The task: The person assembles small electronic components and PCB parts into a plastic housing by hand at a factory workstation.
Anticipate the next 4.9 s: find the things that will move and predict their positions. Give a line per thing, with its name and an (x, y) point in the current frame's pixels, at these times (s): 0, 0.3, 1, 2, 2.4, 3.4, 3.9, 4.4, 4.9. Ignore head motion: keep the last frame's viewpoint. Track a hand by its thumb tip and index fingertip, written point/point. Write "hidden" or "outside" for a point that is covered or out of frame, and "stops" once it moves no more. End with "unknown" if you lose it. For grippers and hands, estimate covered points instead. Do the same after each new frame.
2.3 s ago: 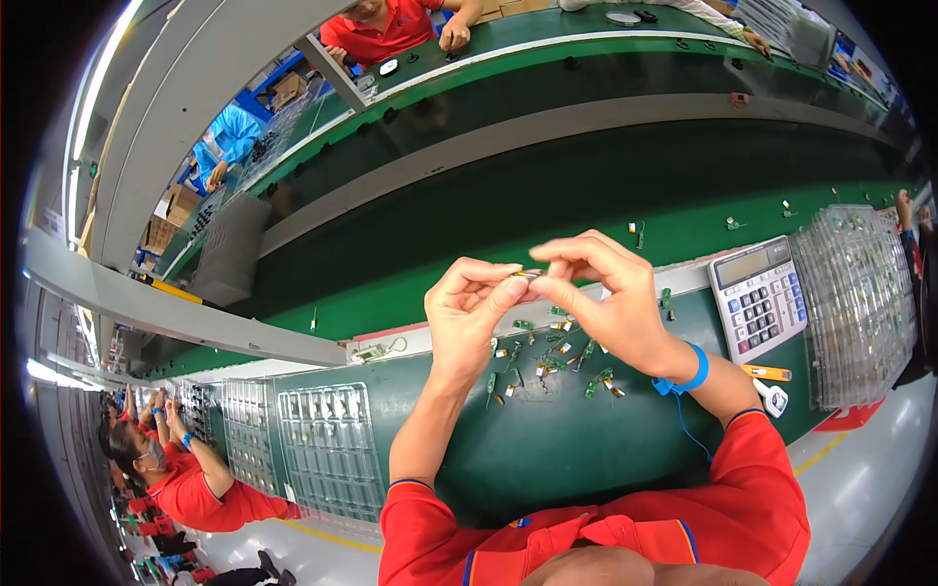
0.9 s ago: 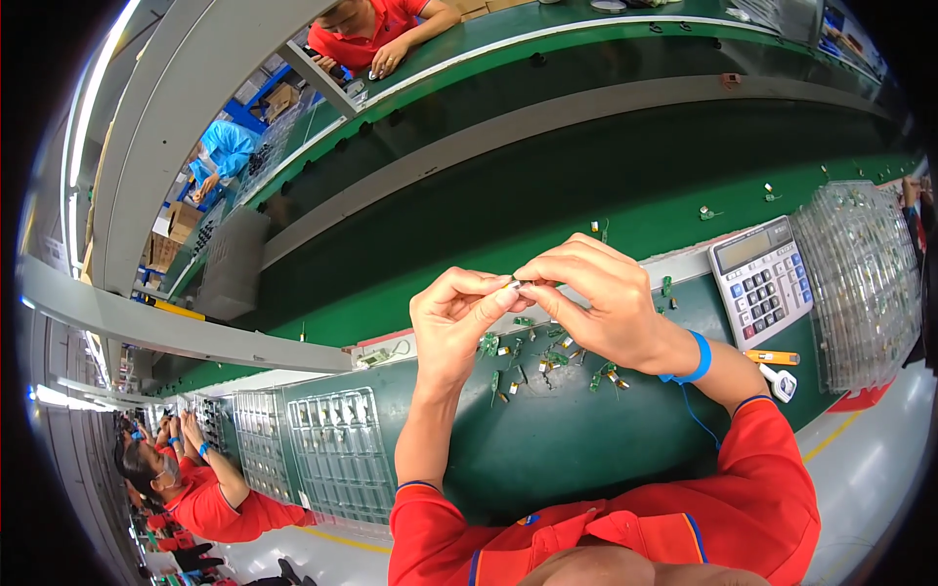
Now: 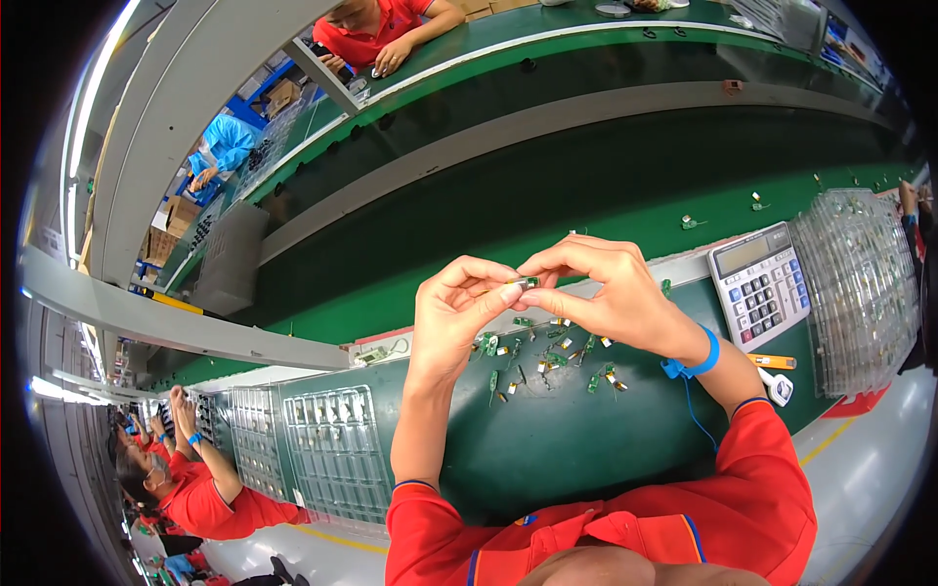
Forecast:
small green circuit board with battery: (526, 283) (525, 291) (528, 299) (521, 288) (485, 272) (349, 309) stops
small green circuit board with battery: (573, 233) (573, 233) (573, 233) (573, 233) (509, 264) (509, 272) (523, 264) stops
left hand: (514, 292)/(511, 279) (517, 302)/(510, 282) (509, 300)/(504, 287) (511, 291)/(507, 281) (482, 265)/(482, 262) (509, 274)/(512, 262) (521, 275)/(519, 257) (513, 265)/(515, 250) (510, 264)/(512, 250)
right hand: (534, 299)/(533, 276) (539, 295)/(540, 281) (536, 310)/(536, 285) (543, 283)/(547, 276) (522, 257)/(523, 258) (525, 272)/(512, 249) (540, 269)/(531, 248) (538, 268)/(534, 270) (542, 262)/(529, 272)

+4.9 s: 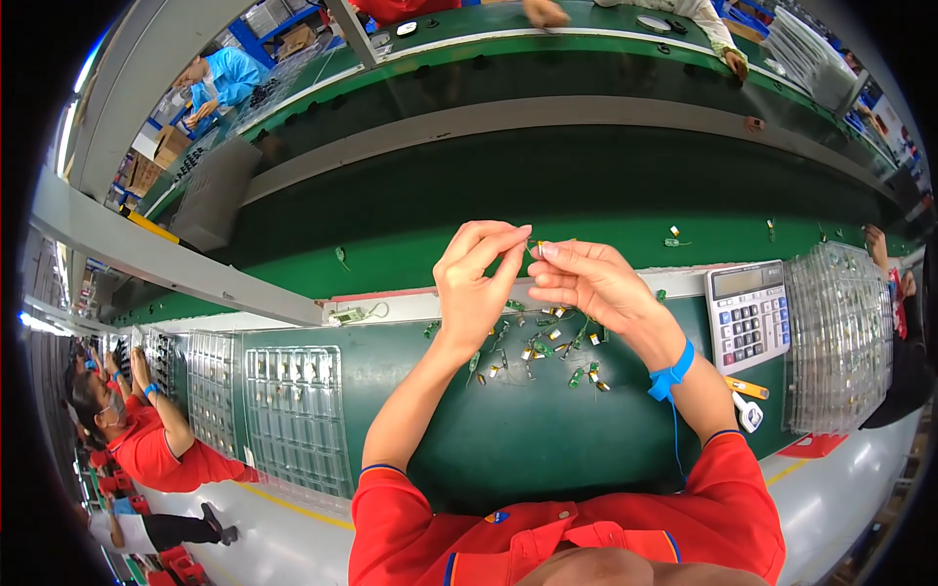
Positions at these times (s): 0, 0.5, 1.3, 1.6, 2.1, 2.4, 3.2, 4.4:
small green circuit board with battery: (536, 249) (528, 244) (534, 251) (539, 252) (541, 252) (546, 254) (584, 284) (583, 274)
left hand: (517, 243)/(523, 229) (521, 249)/(524, 237) (522, 249)/(527, 239) (526, 252)/(532, 242) (532, 249)/(530, 239) (530, 257)/(531, 242) (511, 281)/(501, 269) (514, 282)/(508, 255)
right hand: (551, 247)/(533, 255) (554, 267)/(546, 251) (547, 262)/(552, 256) (548, 263)/(551, 257) (548, 266)/(554, 247) (548, 271)/(554, 253) (543, 293)/(553, 274) (543, 276)/(541, 272)

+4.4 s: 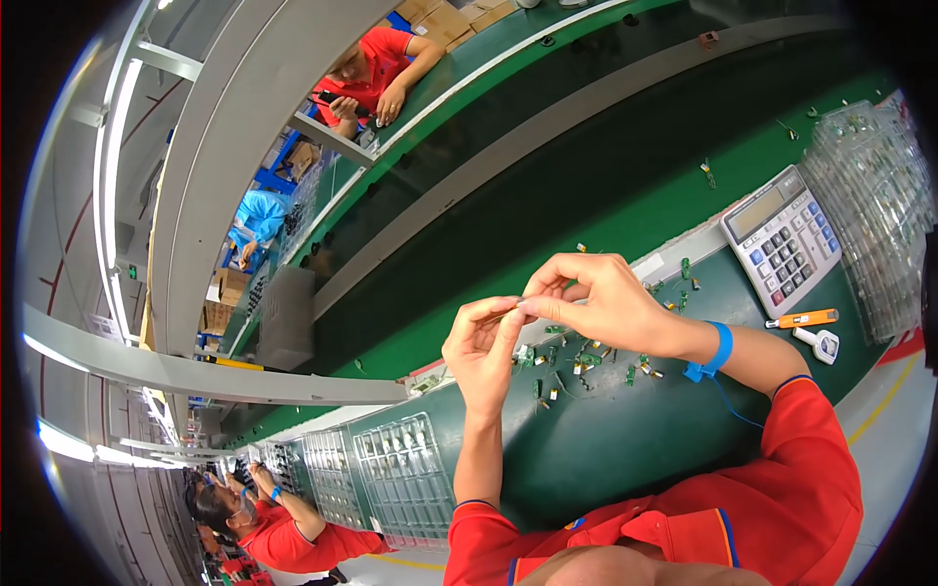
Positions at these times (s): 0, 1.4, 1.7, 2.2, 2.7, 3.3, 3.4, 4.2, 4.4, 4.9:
small green circuit board with battery: (522, 303) (459, 287) (419, 339) stops
small green circuit board with battery: (580, 249) (541, 279) (519, 287) (517, 283) (523, 292) (524, 294) (525, 291) (527, 277) (527, 277) (524, 286)
left hand: (519, 316)/(505, 296) (464, 291)/(461, 281) (509, 292)/(510, 276) (515, 289)/(519, 273) (519, 289)/(522, 276) (521, 293)/(526, 282) (523, 290)/(526, 279) (530, 290)/(525, 269) (532, 291)/(525, 270) (519, 287)/(516, 281)
right hand: (533, 304)/(536, 300) (548, 274)/(546, 264) (539, 295)/(528, 271) (546, 292)/(520, 281) (546, 290)/(537, 281) (547, 295)/(536, 282) (548, 292)/(542, 281) (545, 276)/(544, 274) (543, 278)/(544, 274) (542, 295)/(538, 276)

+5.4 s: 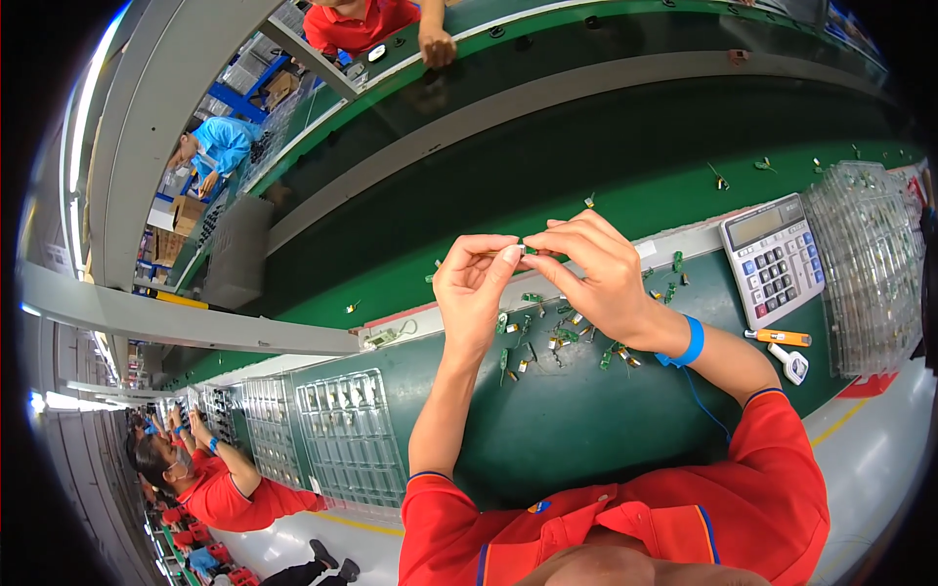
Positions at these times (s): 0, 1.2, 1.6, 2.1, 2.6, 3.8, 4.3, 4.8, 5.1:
small green circuit board with battery: (523, 249) (527, 264) (527, 265) (526, 272) (512, 239) hidden hidden hidden hidden
left hand: (509, 252)/(506, 241) (521, 264)/(519, 271) (523, 269)/(520, 273) (522, 280)/(515, 280) (502, 257)/(490, 233) (483, 257)/(485, 248) (477, 259)/(476, 250) stops
right hand: (537, 261)/(537, 241) (537, 276)/(534, 251) (544, 271)/(535, 248) (541, 283)/(534, 257) (534, 246)/(526, 227) (503, 253)/(496, 238) (502, 262)/(495, 255) (493, 257)/(495, 246) (490, 264)/(482, 248)

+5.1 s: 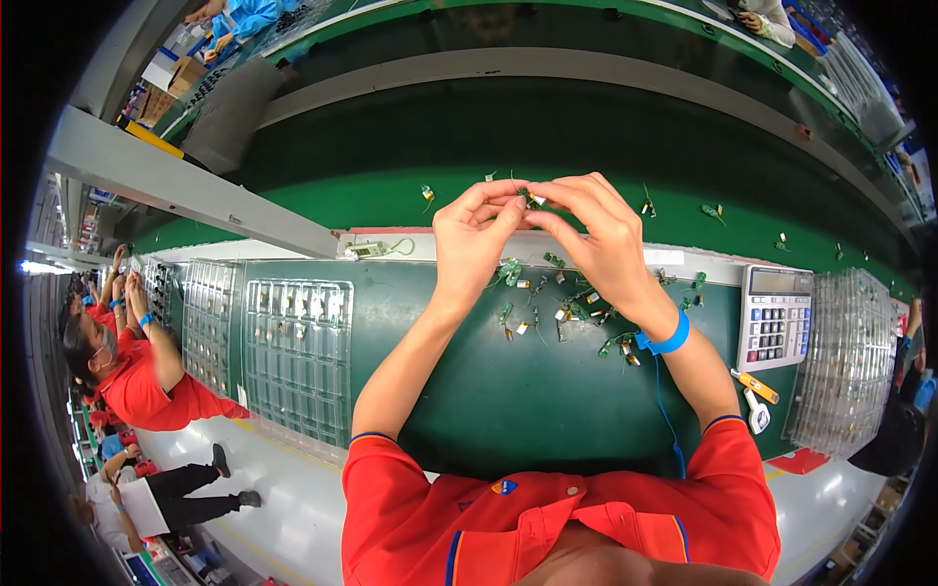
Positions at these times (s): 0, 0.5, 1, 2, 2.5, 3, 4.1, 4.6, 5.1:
small green circuit board with battery: (531, 198) (533, 200) (545, 194) (552, 210) (564, 222) (564, 226) (529, 209) (499, 201) hidden
small green circuit board with battery: hidden (471, 180) (471, 180) (471, 180) (471, 180) (471, 180) (471, 180) (379, 186) (506, 201)
left hand: (520, 202)/(523, 186) (520, 201)/(524, 186) (532, 203)/(535, 184) (520, 214)/(517, 199) (521, 228)/(511, 211) (525, 231)/(510, 219) (492, 198)/(481, 224) (375, 195)/(375, 189) (496, 206)/(500, 192)
right hand: (542, 210)/(543, 190) (546, 212)/(543, 197) (548, 200)/(550, 199) (544, 230)/(550, 200) (549, 239)/(555, 212) (552, 240)/(554, 212) (564, 211)/(561, 191) (516, 197)/(513, 183) (531, 209)/(529, 190)

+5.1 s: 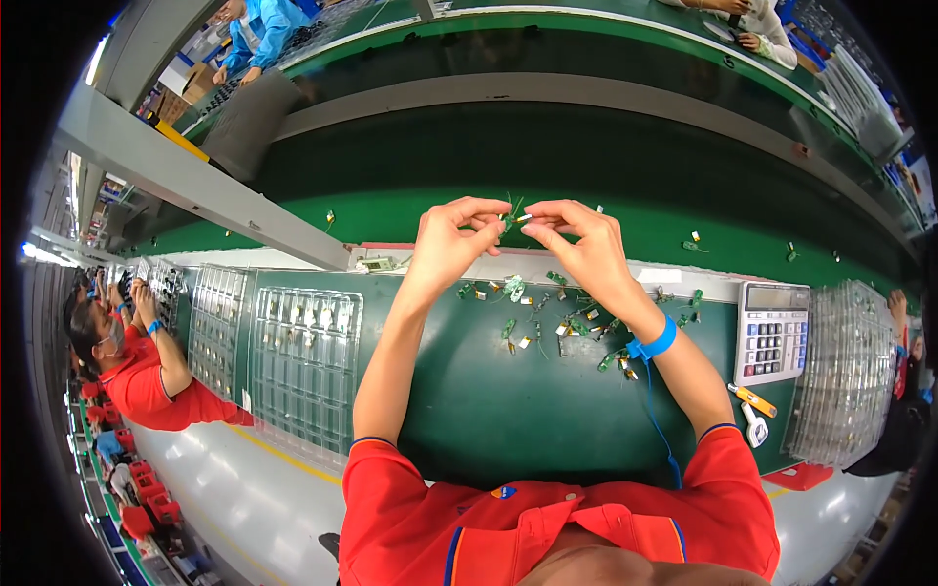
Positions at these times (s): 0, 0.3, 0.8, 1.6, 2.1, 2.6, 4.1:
small green circuit board with battery: (510, 221) (509, 225) (512, 227) (533, 230) (523, 225) (532, 228) (587, 275)
left hand: (500, 226)/(504, 214) (506, 221)/(511, 210) (511, 224)/(516, 213) (522, 230)/(526, 218) (515, 224)/(517, 216) (519, 224)/(520, 218) (512, 271)/(510, 249)
right hand: (533, 230)/(532, 212) (540, 240)/(532, 226) (549, 244)/(534, 227) (552, 204)/(537, 242) (553, 250)/(536, 229) (542, 237)/(548, 229) (546, 280)/(553, 255)

